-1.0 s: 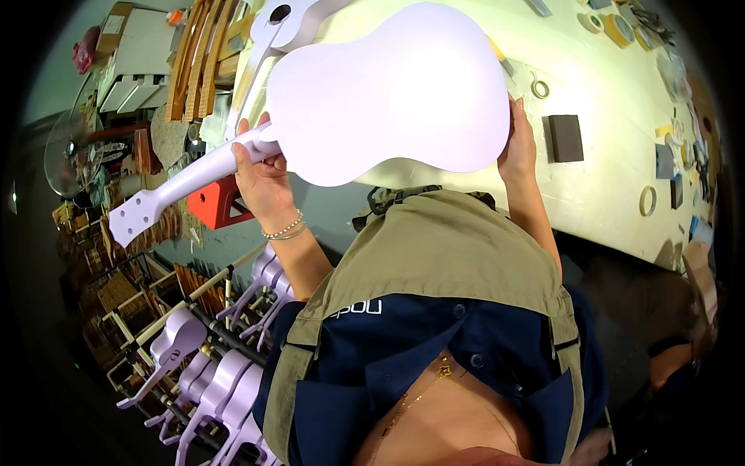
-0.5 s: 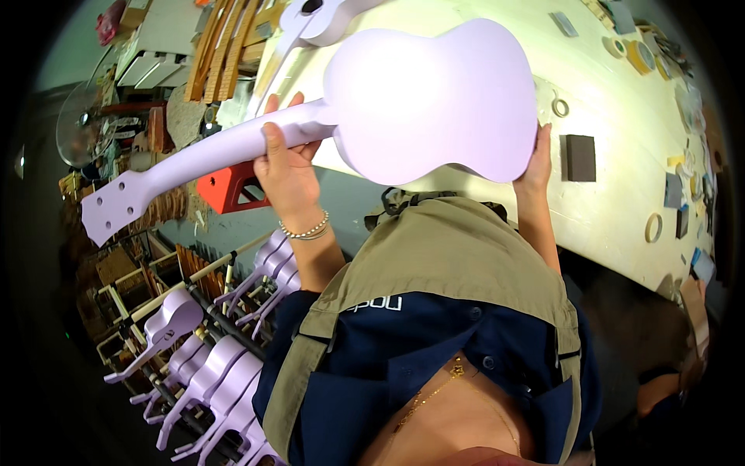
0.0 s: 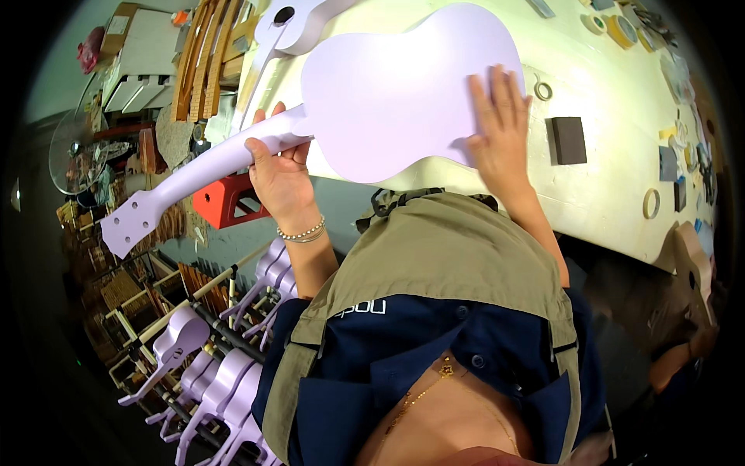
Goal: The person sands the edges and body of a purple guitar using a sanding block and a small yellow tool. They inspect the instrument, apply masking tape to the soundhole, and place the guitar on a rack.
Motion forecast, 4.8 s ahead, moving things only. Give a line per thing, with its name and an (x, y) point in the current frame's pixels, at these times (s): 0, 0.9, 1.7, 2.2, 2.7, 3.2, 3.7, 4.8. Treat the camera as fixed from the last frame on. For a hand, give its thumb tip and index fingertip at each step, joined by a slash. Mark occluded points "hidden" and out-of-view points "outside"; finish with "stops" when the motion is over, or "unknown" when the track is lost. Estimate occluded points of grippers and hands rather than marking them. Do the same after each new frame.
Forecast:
purple ukulele: (367, 107) (365, 97) (399, 111) (423, 89) (416, 93) (289, 129) (272, 131) (288, 138)
left hand: (244, 142)/(261, 114) (241, 142)/(256, 113) (301, 127)/(307, 84) (285, 99)/(310, 55) (281, 125)/(310, 70) (281, 80)/(278, 73) (260, 75)/(250, 72) (174, 223)/(150, 237)
right hand: (464, 135)/(472, 83) (483, 119)/(487, 78) (520, 131)/(524, 103) (548, 96)/(523, 80) (528, 104)/(507, 95) (493, 105)/(455, 125) (493, 109)/(452, 125) (466, 113)/(442, 113)

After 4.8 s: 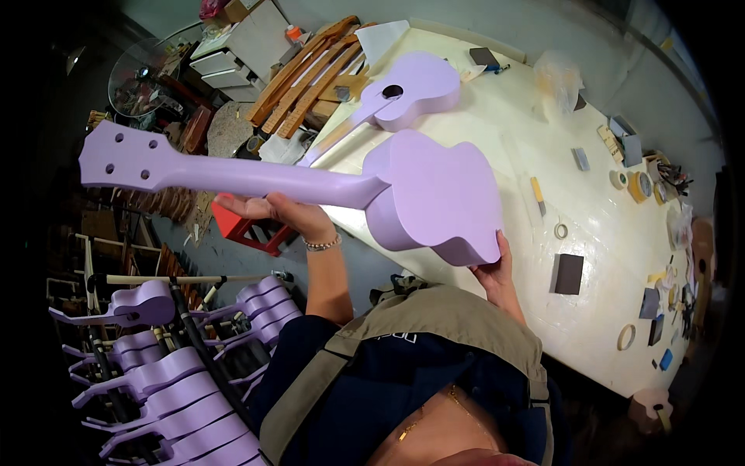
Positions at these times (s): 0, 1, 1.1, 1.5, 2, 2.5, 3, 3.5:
purple ukulele: (390, 192) (438, 129) stops
purple ukulele: (387, 99) (387, 99) (387, 99) (387, 99) (383, 92) (321, 62) (452, 229) (461, 226)
small masking tape roll: (560, 231) (560, 231) (560, 231) (561, 234) (545, 252) (553, 265) (553, 286) (509, 259)
left hand: (266, 198)/(220, 195) (398, 175)/(389, 173) (400, 174)/(391, 172) (411, 174)/(401, 163) (357, 119)/(345, 108) (301, 140)/(302, 135) (397, 277)/(401, 263) (431, 251)/(418, 243)
right hand: (500, 231)/(480, 226) (521, 229)/(515, 226) (523, 232)/(520, 229) (557, 238)/(564, 237) (542, 253)/(543, 254) (555, 270)/(550, 269) (556, 290)/(550, 288) (507, 268)/(504, 266)

